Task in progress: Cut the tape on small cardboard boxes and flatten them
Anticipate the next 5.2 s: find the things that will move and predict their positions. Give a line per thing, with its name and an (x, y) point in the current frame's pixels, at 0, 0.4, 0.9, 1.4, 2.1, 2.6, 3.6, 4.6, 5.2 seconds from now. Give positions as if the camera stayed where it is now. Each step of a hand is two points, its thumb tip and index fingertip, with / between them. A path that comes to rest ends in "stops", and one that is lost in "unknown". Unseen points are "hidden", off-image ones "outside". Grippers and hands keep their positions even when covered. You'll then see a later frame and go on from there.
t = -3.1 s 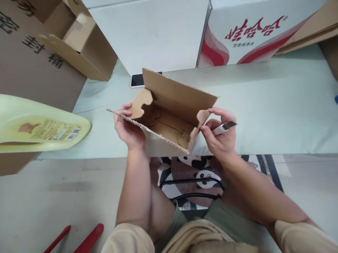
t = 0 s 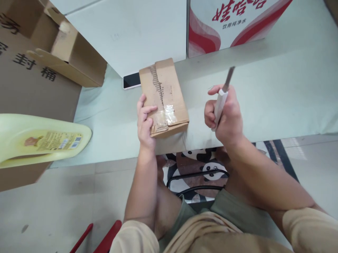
small brown cardboard box: (164, 97) (175, 98) (174, 96) (173, 96) (172, 97) (173, 96) stops
white utility knife: (222, 100) (227, 115) (224, 129) (220, 131) (214, 137) (220, 133) (232, 124) (218, 115) (222, 115)
left hand: (151, 120)/(156, 111) (161, 124)/(166, 110) (178, 139)/(167, 107) (174, 136)/(167, 112) (175, 137)/(167, 113) (175, 137)/(167, 113) (174, 136)/(168, 113) (178, 141)/(163, 109) (163, 129)/(153, 107)
right hand: (221, 98)/(207, 99) (228, 98)/(215, 95) (195, 119)/(195, 114) (192, 122)/(193, 121) (188, 124)/(191, 124) (189, 122)/(193, 125) (195, 114)/(201, 129) (205, 103)/(200, 100) (214, 102)/(203, 99)

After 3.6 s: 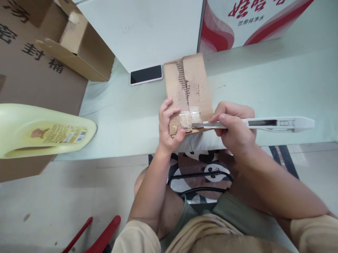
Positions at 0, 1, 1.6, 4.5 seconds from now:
small brown cardboard box: (188, 93) (190, 94) (188, 92) (193, 145)
white utility knife: (254, 124) (237, 114) (240, 115) (226, 100)
left hand: (185, 135)/(179, 111) (189, 140)/(174, 106) (174, 127)/(164, 103) (148, 128)/(158, 119)
right hand: (212, 113)/(215, 129) (226, 101)/(215, 98) (235, 100)/(219, 98) (223, 107)/(207, 114)

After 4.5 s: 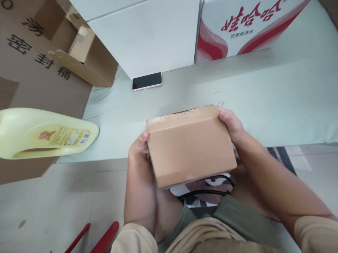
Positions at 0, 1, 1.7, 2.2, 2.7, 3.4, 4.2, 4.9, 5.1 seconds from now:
small brown cardboard box: (190, 146) (188, 139) (185, 142) stops
left hand: (148, 130)/(158, 122) (147, 127)/(170, 124) (143, 127)/(164, 127) (145, 126)/(167, 125) (144, 124)/(168, 123) (145, 123)/(168, 122) stops
right hand: (217, 111)/(204, 117) (222, 109)/(206, 106) (215, 122)/(200, 125) (216, 119)/(203, 106) (213, 115)/(207, 101) (216, 113)/(207, 100) (213, 113)/(204, 102) stops

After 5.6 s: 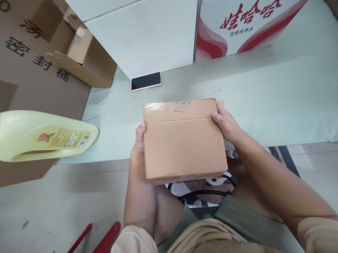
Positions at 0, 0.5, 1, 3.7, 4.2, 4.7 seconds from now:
small brown cardboard box: (184, 141) (184, 141) (184, 141) (181, 126) (190, 130) (182, 125)
left hand: (144, 123)/(165, 125) (144, 123)/(165, 125) (144, 123)/(164, 126) (142, 133)/(138, 112) (149, 115)/(157, 115) (135, 112)/(141, 117)
right hand: (212, 112)/(202, 104) (212, 112)/(201, 103) (211, 112)/(200, 103) (230, 127)/(207, 93) (228, 114)/(212, 92) (228, 107)/(213, 91)

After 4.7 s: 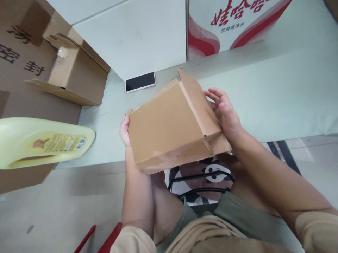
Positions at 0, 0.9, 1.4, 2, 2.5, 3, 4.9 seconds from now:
small brown cardboard box: (175, 125) (170, 118) (168, 119) (177, 140) (176, 140) (179, 143) (179, 138)
left hand: (128, 115)/(134, 119) (123, 112)/(137, 114) (120, 117)/(133, 117) (137, 117)/(151, 116) (137, 117)/(151, 114) (139, 119)/(148, 112) (141, 119)/(161, 119)
right hand: (219, 105)/(205, 89) (193, 124)/(200, 95) (226, 114)/(200, 104) (212, 112)/(204, 100) (209, 111)/(203, 102) (215, 106)/(201, 113) (208, 108)/(218, 121)

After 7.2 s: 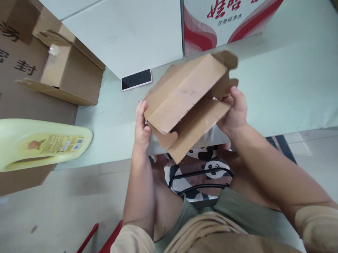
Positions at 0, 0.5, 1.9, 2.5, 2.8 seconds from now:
small brown cardboard box: (189, 104) (186, 81) (155, 79) (148, 89) (155, 88)
left hand: (145, 132)/(145, 102) (167, 126)/(150, 103) unknown
right hand: (229, 85)/(216, 92) (204, 102)/(199, 91) (193, 122)/(186, 118) (193, 121)/(181, 105) (189, 119)/(182, 105)

